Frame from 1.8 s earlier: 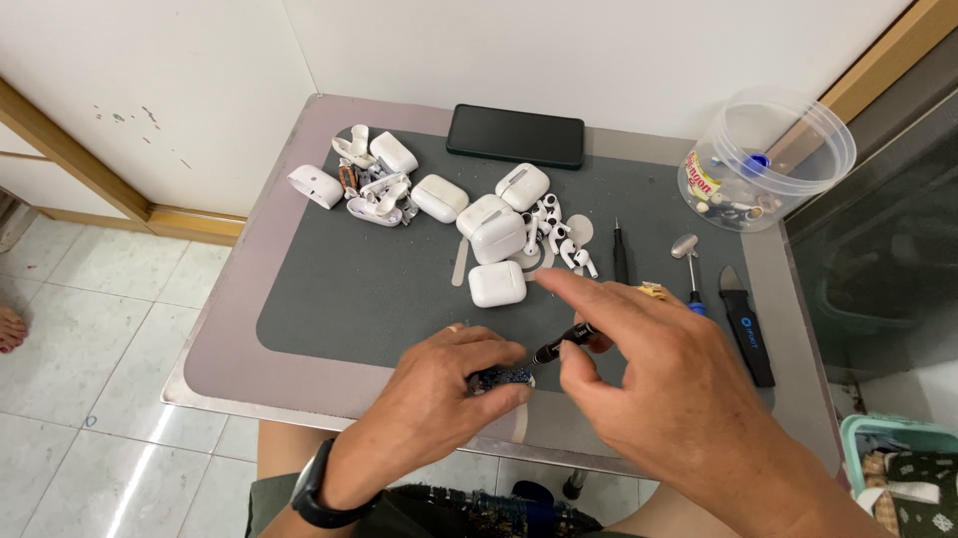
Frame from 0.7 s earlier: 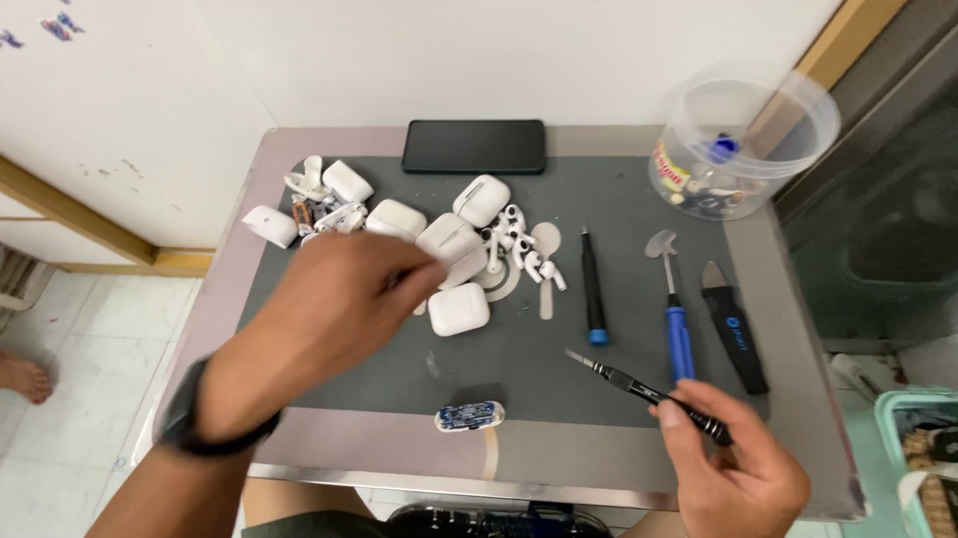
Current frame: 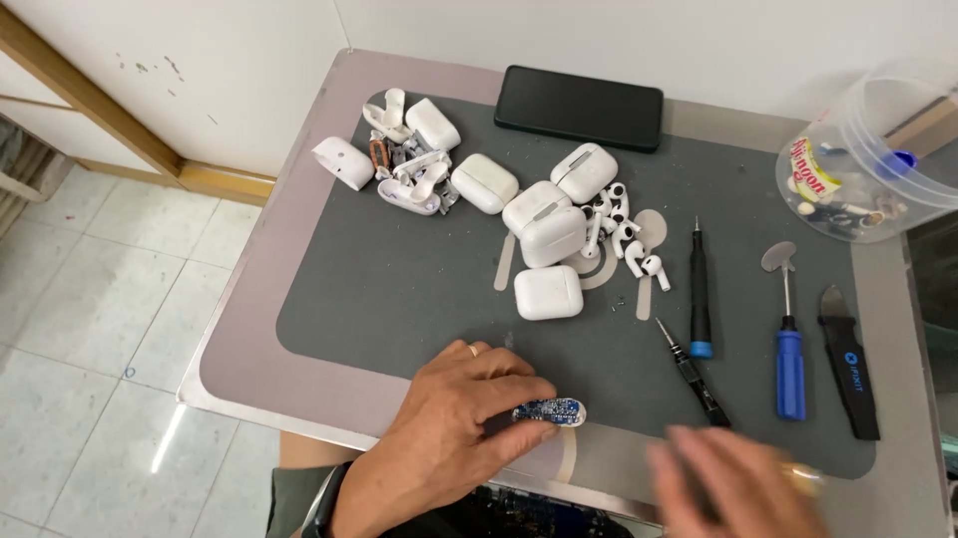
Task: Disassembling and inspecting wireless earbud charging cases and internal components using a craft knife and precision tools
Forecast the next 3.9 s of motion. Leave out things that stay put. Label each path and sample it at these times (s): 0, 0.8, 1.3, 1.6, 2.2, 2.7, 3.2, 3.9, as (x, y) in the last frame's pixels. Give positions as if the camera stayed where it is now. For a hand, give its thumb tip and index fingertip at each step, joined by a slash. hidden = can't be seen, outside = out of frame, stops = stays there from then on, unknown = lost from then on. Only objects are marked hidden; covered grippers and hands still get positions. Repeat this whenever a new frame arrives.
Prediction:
small blue circuit board: (548, 409) (522, 342) (429, 258) (419, 221) (399, 147) stops
white inner case frame: (554, 414) (583, 412) (593, 403) (592, 397) (587, 403) (590, 406) (600, 402) (481, 312)
small silver battery: hidden (572, 405) (585, 394) (583, 389) (573, 400) (566, 385) (560, 356) (455, 276)
left hand: (556, 426)/(560, 396) (506, 348)/(484, 407) (397, 281)/(381, 301) (368, 193)/(370, 161) (569, 428)/(581, 399) (563, 397)/(569, 405) (550, 394)/(581, 380) (459, 329)/(476, 321)
right hand: (649, 447)/(673, 418) (595, 422)/(603, 385) (607, 409)/(613, 375) (606, 406)/(615, 371) (600, 421)/(609, 374) (603, 419)/(614, 370) (622, 420)/(632, 374) (614, 415)/(615, 368)

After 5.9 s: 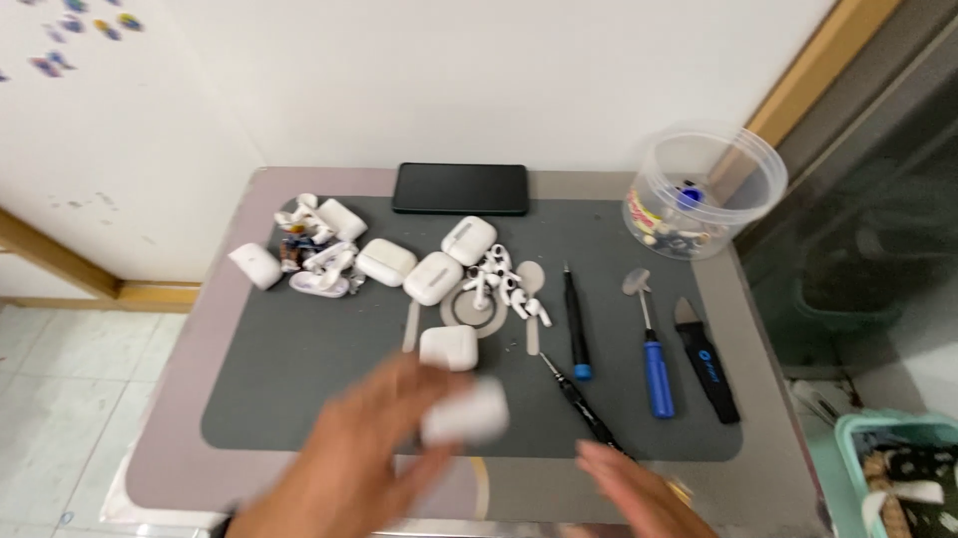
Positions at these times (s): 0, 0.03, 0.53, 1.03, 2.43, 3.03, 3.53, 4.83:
white earbud charging case body: (464, 412) (469, 413) (481, 515) (472, 512) (432, 451) (449, 447) (399, 437) (380, 408)
white charging case lid: hidden hidden hidden (487, 485) (482, 438) (489, 432) (488, 421) (503, 412)
white oval case insert plate: hidden hidden hidden hidden hidden hidden (488, 418) (504, 407)
black-handled pry knife: (707, 360) (707, 360) (707, 360) (707, 360) (513, 498) (504, 492) (516, 467) (664, 407)
left hand: (456, 434)/(471, 380) (469, 469)/(482, 410) (455, 533)/(474, 434) (456, 523)/(453, 435) (426, 453)/(435, 393) (468, 453)/(461, 413) (384, 407)/(404, 378) (496, 443)/(492, 398)
right hand: (567, 532)/(574, 454) outside/(562, 454) outside/(506, 501) (570, 441)/(574, 402) (515, 518)/(512, 481) (502, 499)/(502, 473) (531, 464)/(541, 437) (589, 464)/(593, 433)

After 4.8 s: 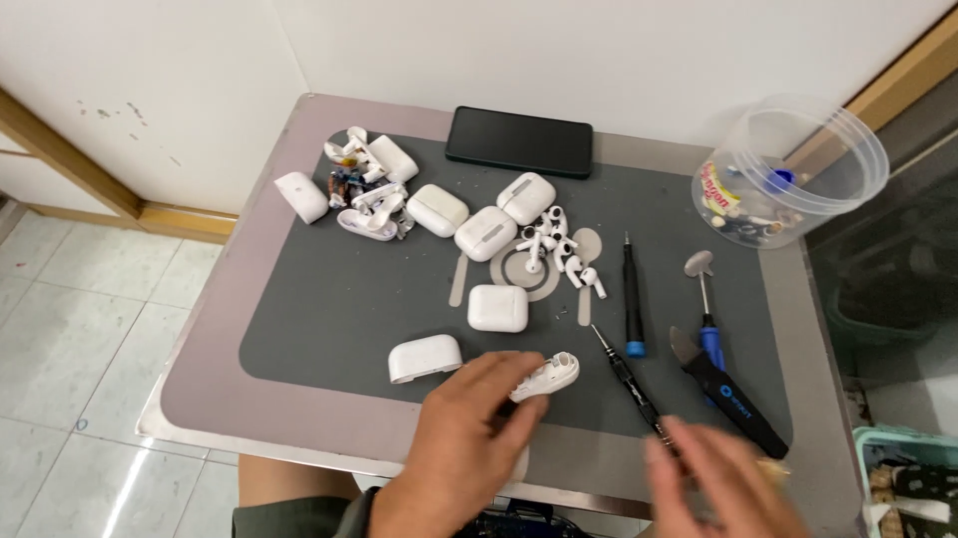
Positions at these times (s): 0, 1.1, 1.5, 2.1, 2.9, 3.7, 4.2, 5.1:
white charging case lid: (545, 378) (539, 418) (546, 411) (548, 428) (539, 419) (520, 414) (516, 414) (493, 377)
white oval case insert plate: (548, 374) (531, 410) (535, 410) (537, 420) (522, 380) (492, 365) stops
white lid inner liner: hidden hidden hidden hidden hidden hidden (511, 413) (488, 377)
black-handled pry knife: (728, 395) (728, 395) (728, 395) (728, 395) (728, 395) (700, 379) (745, 415) (575, 463)
left hand: (542, 408)/(542, 363) (532, 424)/(548, 387) (525, 416)/(535, 354) (537, 451)/(547, 370) (514, 391)/(511, 349) (528, 419)/(526, 402) (513, 394)/(526, 372) (485, 357)/(517, 352)
right hand: (635, 441)/(644, 411) (550, 421)/(538, 378) (559, 415)/(552, 374) (553, 428)/(538, 384) (558, 401)/(557, 376) (706, 417)/(726, 393) (728, 436)/(756, 416) (570, 478)/(574, 447)

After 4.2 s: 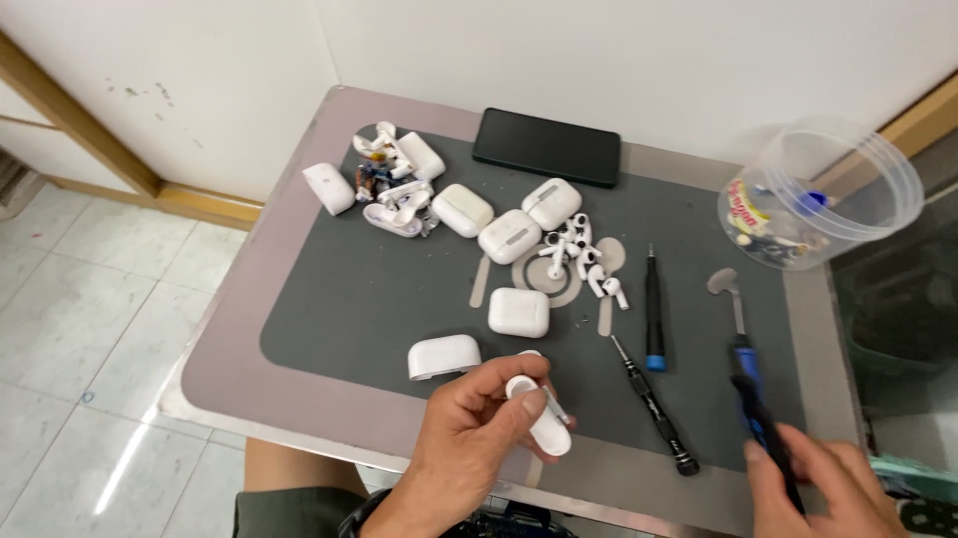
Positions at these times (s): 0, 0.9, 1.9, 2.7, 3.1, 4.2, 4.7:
white charging case lid: (539, 415) (518, 378) (518, 387) (536, 401) (560, 392) (553, 402) (557, 431)
white lid inner liner: (537, 414) (518, 376) (519, 384) (534, 400) (525, 398) (502, 392) (531, 398)
black-handled pry knife: (766, 438) (589, 471) (573, 445) (578, 451) (576, 462) (668, 445) (640, 436)
left hand: (542, 396)/(555, 375) (516, 356)/(548, 354) (501, 358)/(538, 374) (528, 373)/(560, 395) (549, 347)/(577, 400) (531, 364)/(583, 350) (575, 415)/(583, 407)
right hand: (748, 457)/(777, 440) (584, 484)/(589, 454) (562, 462)/(576, 410) (569, 462)/(578, 428) (569, 458)/(556, 469) (648, 449)/(656, 389) (574, 428)/(577, 423)

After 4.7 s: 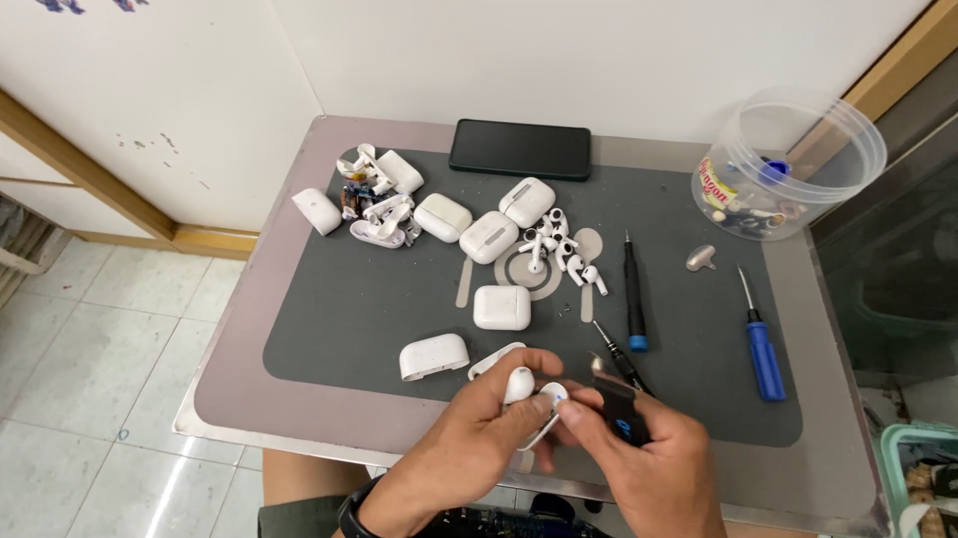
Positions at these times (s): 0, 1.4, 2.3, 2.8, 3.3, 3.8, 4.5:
white earbud charging case body: (434, 356) (434, 356) (434, 356) (434, 356) (434, 356) (479, 371) (487, 361)
white charging case lid: (545, 414) (585, 426) (440, 356) (369, 183) (318, 211) hidden hidden
white oval case insert plate: (495, 359) (495, 359) (402, 339) hidden hidden hidden hidden
white lid inner liner: (518, 386) (531, 445) (398, 378) (390, 275) (384, 199) stops
black-handled pry knife: (620, 409) (672, 408) (498, 396) (592, 381) (615, 398) (623, 395) (606, 380)
left hand: (556, 396)/(565, 388) (552, 442)/(565, 430) (429, 355)/(450, 375) (383, 190)/(356, 201) (349, 250)/(344, 232) (473, 373)/(486, 361) (479, 373)/(476, 327)
right hand: (562, 410)/(567, 406) (631, 391)/(621, 391) (454, 397)/(461, 391) (563, 372)/(546, 359) (579, 381)/(585, 346) (570, 386)/(564, 363) (594, 397)/(576, 379)

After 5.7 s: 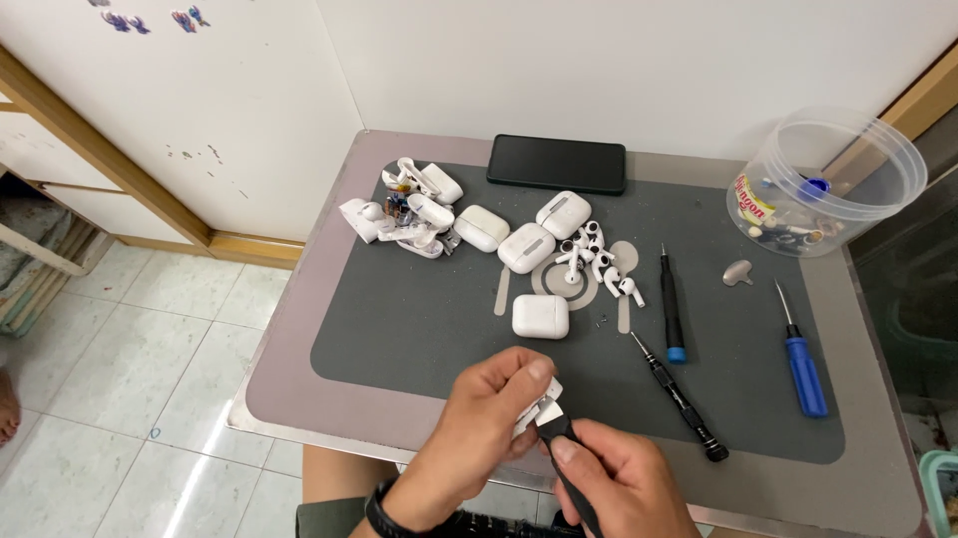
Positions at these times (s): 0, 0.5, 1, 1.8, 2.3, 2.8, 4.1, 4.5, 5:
black precision screwdriver: (678, 398) (678, 398) (678, 398) (678, 398) (678, 398) (678, 398) (678, 398) (674, 410) (761, 417)
white earbud charging case body: (536, 405) (512, 367) (513, 390) (475, 394) (484, 398) (507, 383) (404, 343) stops
black-handled pry knife: (564, 456) (614, 414) (597, 398) stops
blue-handled screwdriver: (802, 359) (802, 359) (802, 359) (758, 335) (667, 402) (563, 479) (765, 377) stops
case internals with red circuit board: hidden hidden (516, 390) (475, 396) (487, 397) hidden (529, 397) (534, 402) (526, 404)
left hand: (547, 362)/(551, 390) (493, 333)/(507, 321) (504, 351)/(534, 340) (480, 345)/(511, 351) (471, 339)/(512, 348) (512, 358)/(530, 352) (518, 413)/(537, 393) (532, 408)/(531, 363) (514, 418)/(506, 371)
right hand: (560, 441)/(570, 493) (588, 410)/(594, 393) (747, 388)/(758, 369) (781, 376)/(798, 351) unknown

